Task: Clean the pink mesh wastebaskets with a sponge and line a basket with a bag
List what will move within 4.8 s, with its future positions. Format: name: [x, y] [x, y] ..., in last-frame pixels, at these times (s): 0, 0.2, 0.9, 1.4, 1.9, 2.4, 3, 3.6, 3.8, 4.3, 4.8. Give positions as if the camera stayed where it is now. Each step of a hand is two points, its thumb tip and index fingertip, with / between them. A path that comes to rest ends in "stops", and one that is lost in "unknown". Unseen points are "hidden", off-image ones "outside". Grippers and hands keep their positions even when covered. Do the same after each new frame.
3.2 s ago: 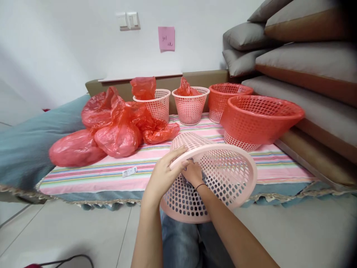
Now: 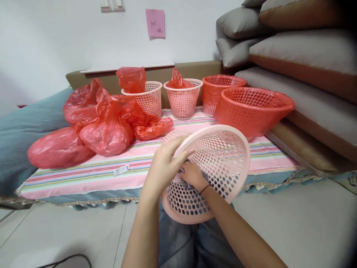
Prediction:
pink mesh wastebasket: [205, 171] [202, 171] [201, 169] [196, 161] [198, 167] [200, 165] [197, 164] [200, 167] [197, 166] [199, 170] [197, 165]
gray and purple sponge cloth: [184, 173] [200, 201] [187, 170] [199, 193] [194, 182] [183, 172] [203, 202] [194, 197] [192, 196] [186, 173] [195, 193]
left hand: [193, 150]/[195, 142] [191, 148]/[193, 138] [185, 147]/[189, 138] [178, 137]/[182, 130] [186, 142]/[191, 138] [185, 140]/[190, 135] [180, 140]/[186, 134] [181, 149]/[186, 140] [177, 146]/[181, 137] [178, 153]/[183, 147] [173, 150]/[179, 141]
right hand: [183, 174]/[181, 171] [199, 204]/[190, 194] [177, 165]/[176, 162] [200, 197]/[189, 189] [192, 179]/[184, 175] [180, 171]/[178, 169] [196, 191]/[187, 179] unknown

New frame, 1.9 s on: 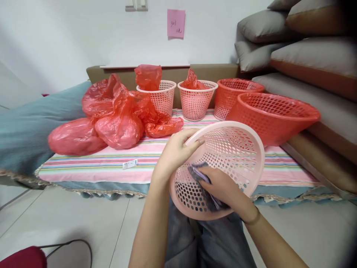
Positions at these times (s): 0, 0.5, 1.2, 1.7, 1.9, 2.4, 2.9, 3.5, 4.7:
pink mesh wastebasket: [215, 168] [217, 166] [214, 165] [217, 168] [215, 167] [217, 171] [214, 166] [215, 168] [239, 179]
gray and purple sponge cloth: [204, 183] [191, 172] [214, 205] [204, 199] [201, 197] [196, 174] [205, 194] [220, 230] [244, 238]
left hand: [205, 142]/[210, 137] [204, 139]/[209, 134] [199, 139]/[204, 133] [198, 148]/[204, 140] [194, 144]/[199, 136] [195, 152]/[201, 146] [190, 148]/[196, 139] [190, 153]/[194, 148] [190, 162]/[195, 158]
right hand: [202, 180]/[194, 175] [189, 171]/[187, 169] [208, 192]/[198, 180] unknown

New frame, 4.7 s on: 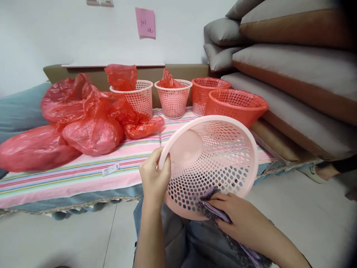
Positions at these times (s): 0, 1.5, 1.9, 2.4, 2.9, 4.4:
pink mesh wastebasket: [208, 164] [213, 180] [207, 173] [204, 169] [205, 172] [207, 172]
gray and purple sponge cloth: [219, 214] [186, 176] [183, 181] [198, 201] [183, 172] [182, 172]
left hand: [166, 156]/[171, 152] [168, 182]/[168, 172] [163, 177]/[161, 168] [161, 177]/[157, 169] [161, 178]/[159, 170] [166, 178]/[164, 168]
right hand: [218, 215]/[205, 209] [180, 166]/[179, 163] [181, 181]/[178, 177] [196, 199]/[186, 185] [180, 160]/[176, 162] [176, 170]/[174, 162]

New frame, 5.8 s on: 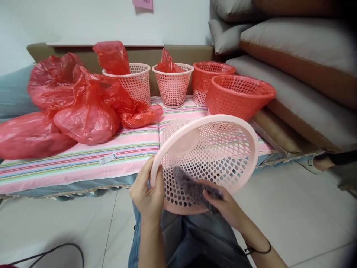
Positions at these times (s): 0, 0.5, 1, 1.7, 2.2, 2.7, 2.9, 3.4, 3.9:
pink mesh wastebasket: [204, 161] [201, 160] [195, 157] [182, 145] [192, 146] [191, 152] [189, 148] [195, 149] [200, 152]
gray and purple sponge cloth: [195, 189] [173, 151] [176, 169] [206, 164] [173, 147] [173, 148] [174, 153] [195, 204] [175, 146]
left hand: [160, 168]/[155, 158] [157, 169]/[152, 160] [151, 167]/[142, 159] [147, 169]/[135, 167] [157, 170]/[148, 168] [152, 164]/[146, 155] [152, 164]/[144, 157] [157, 165]/[148, 154] [164, 167]/[156, 157]
right hand: [202, 188]/[195, 179] [173, 161]/[168, 152] [179, 183]/[170, 173] [208, 162]/[201, 149] [173, 152]/[169, 145] [170, 156]/[170, 153] [178, 162]/[171, 160] [214, 223]/[191, 201] [176, 154]/[170, 144]

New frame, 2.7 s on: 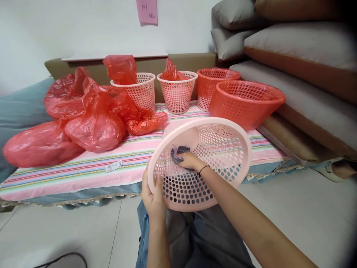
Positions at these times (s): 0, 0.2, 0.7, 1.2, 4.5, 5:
pink mesh wastebasket: [199, 162] [196, 157] [203, 159] [209, 162] hidden hidden
gray and purple sponge cloth: [179, 155] [180, 161] [205, 219] [181, 154] [174, 150] [172, 151]
left hand: [159, 174]/[153, 165] [159, 175]/[151, 166] [164, 175]/[155, 164] [171, 178]/[163, 167] unknown
right hand: [176, 164]/[176, 160] [185, 171]/[178, 168] [227, 242]/[200, 216] [183, 162]/[176, 152] [173, 160]/[170, 154] [173, 160]/[169, 155]

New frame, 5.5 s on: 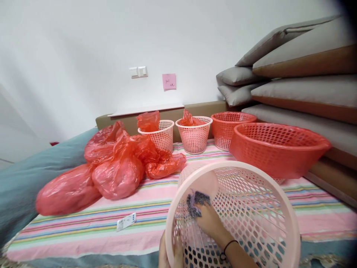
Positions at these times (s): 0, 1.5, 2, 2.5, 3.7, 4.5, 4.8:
pink mesh wastebasket: [229, 219] [230, 224] [229, 218] [225, 212] [250, 228] [230, 214] [239, 216]
gray and purple sponge cloth: [197, 203] [198, 204] [197, 202] [203, 219] hidden [215, 248] [214, 244]
left hand: [174, 232]/[171, 224] [175, 237]/[170, 223] [181, 233]/[174, 217] [180, 230]/[174, 217] [190, 244]/[185, 226] [184, 235]/[176, 223] [190, 234]/[184, 221]
right hand: [200, 218]/[192, 206] [200, 217]/[193, 209] [200, 213]/[194, 205] [216, 238]/[200, 228] unknown

